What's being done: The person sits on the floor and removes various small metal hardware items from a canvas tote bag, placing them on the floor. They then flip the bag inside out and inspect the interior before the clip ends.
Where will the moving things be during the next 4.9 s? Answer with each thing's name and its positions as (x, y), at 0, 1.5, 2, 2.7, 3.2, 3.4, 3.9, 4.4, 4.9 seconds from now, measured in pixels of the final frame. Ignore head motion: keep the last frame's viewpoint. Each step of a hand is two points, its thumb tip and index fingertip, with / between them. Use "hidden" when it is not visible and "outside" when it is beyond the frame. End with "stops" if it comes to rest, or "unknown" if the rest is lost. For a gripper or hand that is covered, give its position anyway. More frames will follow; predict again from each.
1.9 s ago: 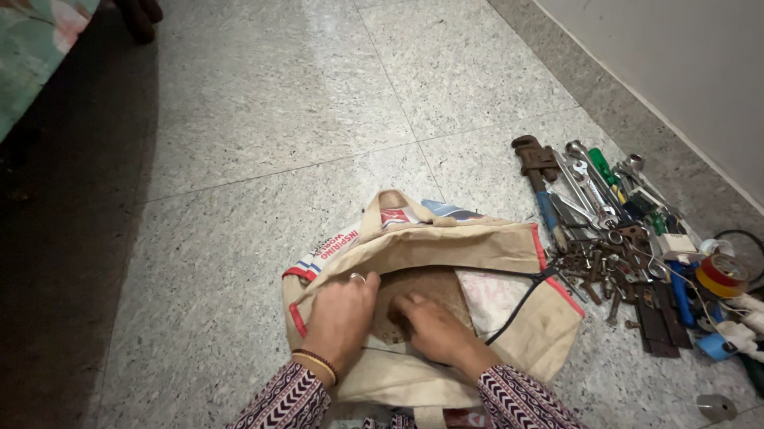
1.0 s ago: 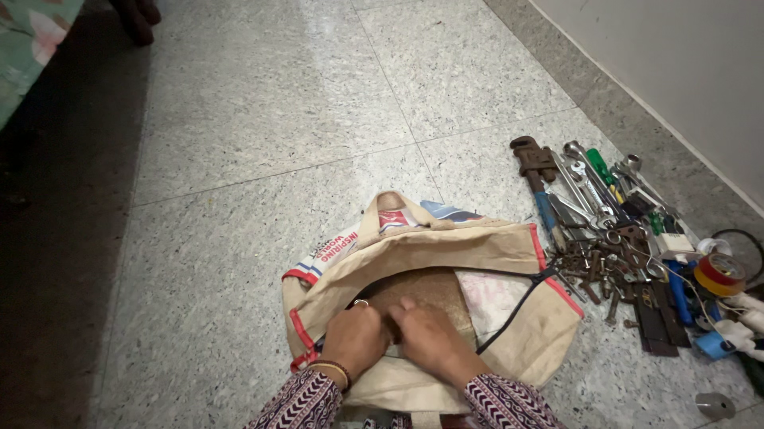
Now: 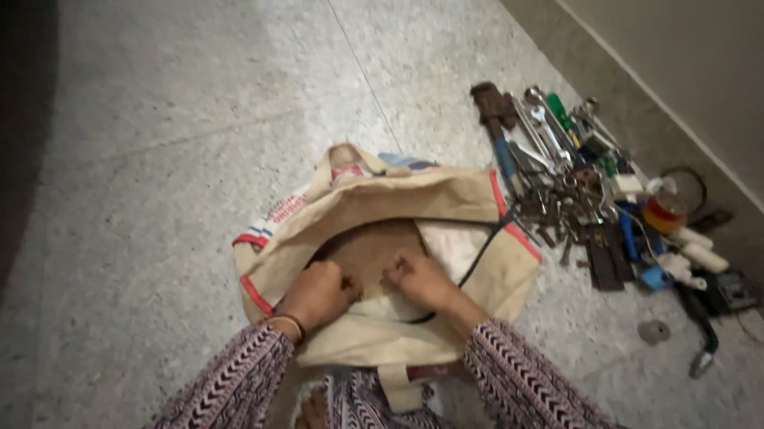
small metal screws and bits: (398, 267) (381, 266) (383, 263) (385, 261) (385, 261) (392, 257) (466, 218) (537, 182) hidden
left hand: (358, 288)/(346, 290) (373, 273)/(370, 268) (378, 269)/(381, 254) (376, 261)/(376, 253) (382, 266)/(374, 250) (383, 264)/(378, 248) (391, 239)/(381, 228) (386, 240)/(380, 235) (383, 248)/(374, 238)
right hand: (385, 274)/(394, 273) (382, 262)/(378, 269) (392, 265)/(386, 258) (391, 263)/(386, 258) (391, 264)/(385, 260) (394, 259)/(392, 254) (435, 209)/(427, 204) (544, 184)/(543, 177) (492, 168)/(497, 154)

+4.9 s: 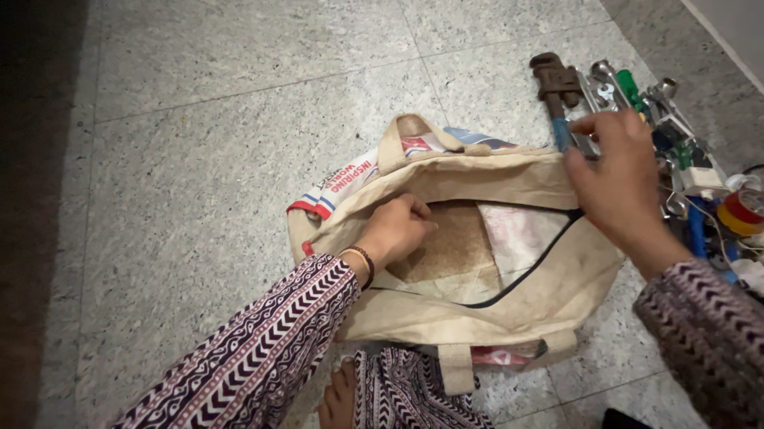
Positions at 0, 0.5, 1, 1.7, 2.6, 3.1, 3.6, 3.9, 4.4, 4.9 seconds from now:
beige canvas tote bag with red trim: (454, 244) (454, 244) (454, 244) (454, 244) (461, 210) (438, 135) (415, 167) (408, 165) (410, 172) (425, 94)
left hand: (432, 228)/(423, 217) (427, 246)/(411, 193) (396, 252)/(416, 194) (363, 190)/(348, 123) (341, 119)/(322, 122) (323, 129)/(312, 103) (337, 200)/(320, 204) (311, 177)/(264, 128) (309, 137)/(315, 149) (275, 37)/(296, 61)
right hand: (572, 152)/(579, 136) (467, 237)/(470, 204) (468, 257)/(464, 206) (475, 197)/(478, 193) (558, 108)/(560, 95) (555, 100)/(566, 82) (511, 185)/(525, 159) (507, 167)/(546, 97) (500, 149)/(505, 163) (561, 54)/(542, 69)

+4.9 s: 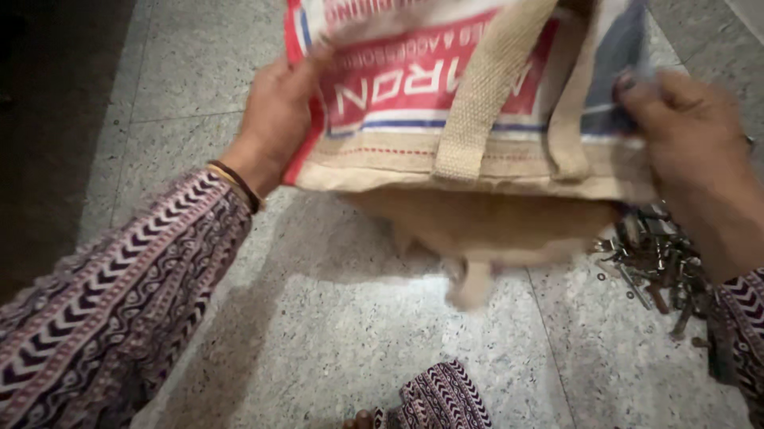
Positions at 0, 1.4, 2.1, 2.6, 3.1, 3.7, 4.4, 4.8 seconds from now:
beige canvas tote bag with red trim: (472, 113) (479, 134) (481, 115) (448, 146) (449, 127) (453, 129) (467, 139) (453, 131)
left hand: (326, 42)/(344, 69) (308, 35)/(316, 54) outside/(292, 6) (337, 133)/(336, 152) (329, 138)/(310, 158) (332, 101)/(303, 130) (341, 110)/(322, 71) (326, 119)/(341, 79)
right hand: (629, 84)/(605, 99) (635, 102)/(708, 40) (675, 92)/(664, 67) (587, 138)/(611, 87) (569, 166)/(564, 126) (583, 124)/(593, 84) (587, 139)/(570, 116) (571, 140)/(556, 117)

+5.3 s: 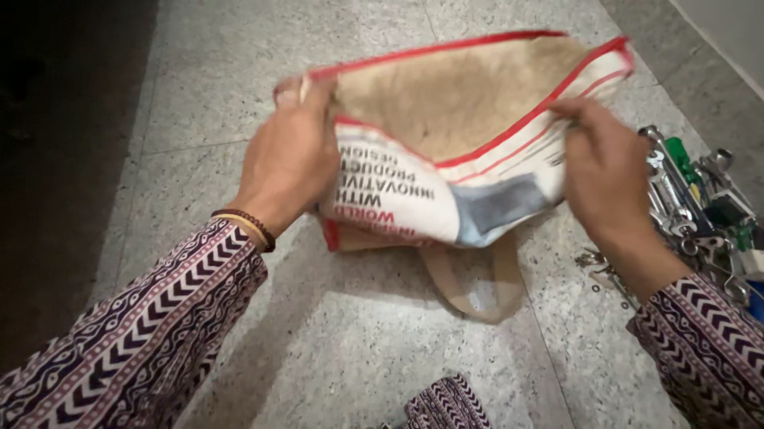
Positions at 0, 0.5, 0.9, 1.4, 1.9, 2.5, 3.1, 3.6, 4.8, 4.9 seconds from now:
beige canvas tote bag with red trim: (448, 149) (442, 168) (436, 147) (410, 178) (474, 132) (451, 217) (442, 224) (441, 223) (440, 233) (440, 233)
left hand: (325, 124)/(326, 90) (415, 220)/(370, 139) (422, 208)/(434, 179) (402, 243)/(426, 231) (416, 73)/(439, 56) (400, 180)/(415, 117) (408, 211)/(424, 163) (440, 250)/(426, 195) (411, 237)/(384, 257) (410, 232)/(387, 256)
right hand: (574, 138)/(553, 117) (534, 184)/(530, 163) (554, 155)/(536, 118) (503, 183)/(484, 162) (649, 14)/(630, 1) (497, 195)/(521, 126) (451, 308)/(441, 243) (477, 306)/(445, 262) (465, 254)/(464, 228) (458, 263)/(459, 223)

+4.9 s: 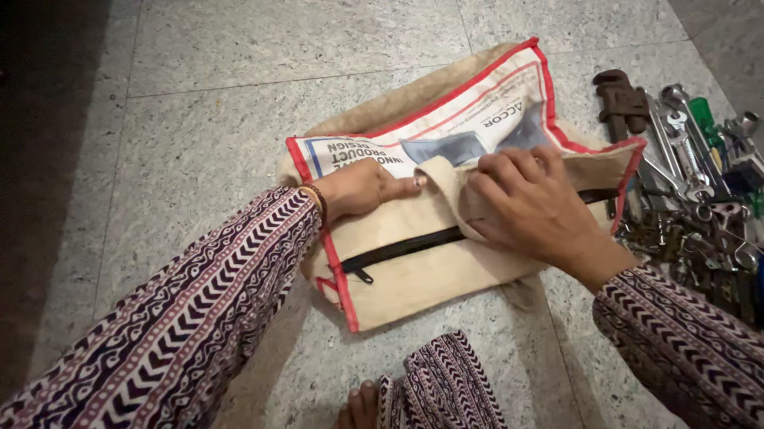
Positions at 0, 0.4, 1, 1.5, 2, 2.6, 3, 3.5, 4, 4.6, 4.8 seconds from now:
beige canvas tote bag with red trim: (454, 191) (453, 193) (458, 188) (446, 185) (444, 194) (433, 205) (422, 206) (412, 206) (414, 199) (398, 197) (404, 196)
left hand: (422, 189)/(394, 213) (427, 191)/(398, 215) (425, 193)/(422, 160) (420, 150)/(410, 147) (450, 164)/(438, 107) (490, 125)/(460, 143) (476, 115)/(441, 135) (529, 135)/(509, 131) (531, 141)/(488, 132) (521, 98)/(478, 107) (530, 105)/(486, 114)
right hand: (471, 222)/(476, 180) (480, 216)/(473, 185) (497, 164)/(495, 155) (515, 196)/(533, 143) (554, 148)/(557, 145) (547, 155)/(562, 143) (568, 163)/(581, 151) (554, 131)/(544, 130) (550, 118)/(550, 113) (535, 135)/(594, 117) (534, 131)/(579, 128)

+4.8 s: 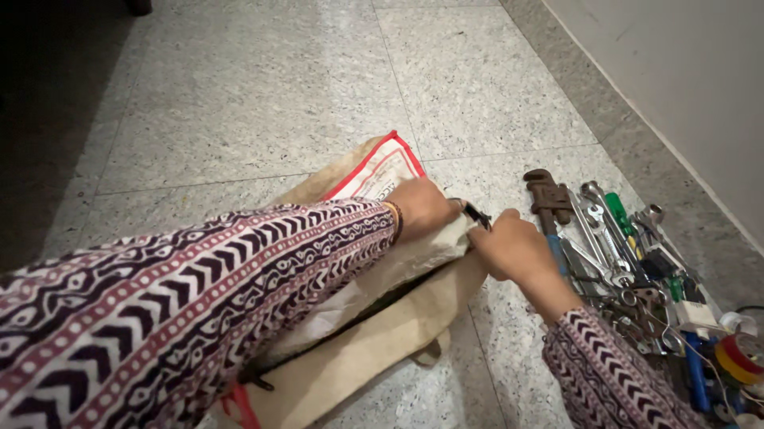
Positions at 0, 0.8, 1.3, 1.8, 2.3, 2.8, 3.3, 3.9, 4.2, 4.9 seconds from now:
beige canvas tote bag with red trim: (356, 292) (388, 281) (382, 289) (378, 287) (377, 276) (371, 267) (371, 258) (370, 247) (373, 228) (370, 191)
left hand: (463, 207)/(428, 213) (465, 194)/(428, 198) (437, 204)/(419, 224) (432, 195)/(421, 216) (412, 209)/(391, 214) (382, 283)/(354, 313) (390, 261)/(375, 282) (396, 289)/(392, 328) (396, 264)/(403, 269) (383, 215)/(411, 229)
right hand: (470, 229)/(509, 224) (503, 239)/(504, 205) (519, 223)/(516, 219) (510, 229)/(509, 233) (438, 263)/(484, 259) (435, 268)/(477, 262) (408, 301)/(446, 302) (462, 283)/(453, 277) (466, 257)/(479, 253) (470, 247)/(456, 248)

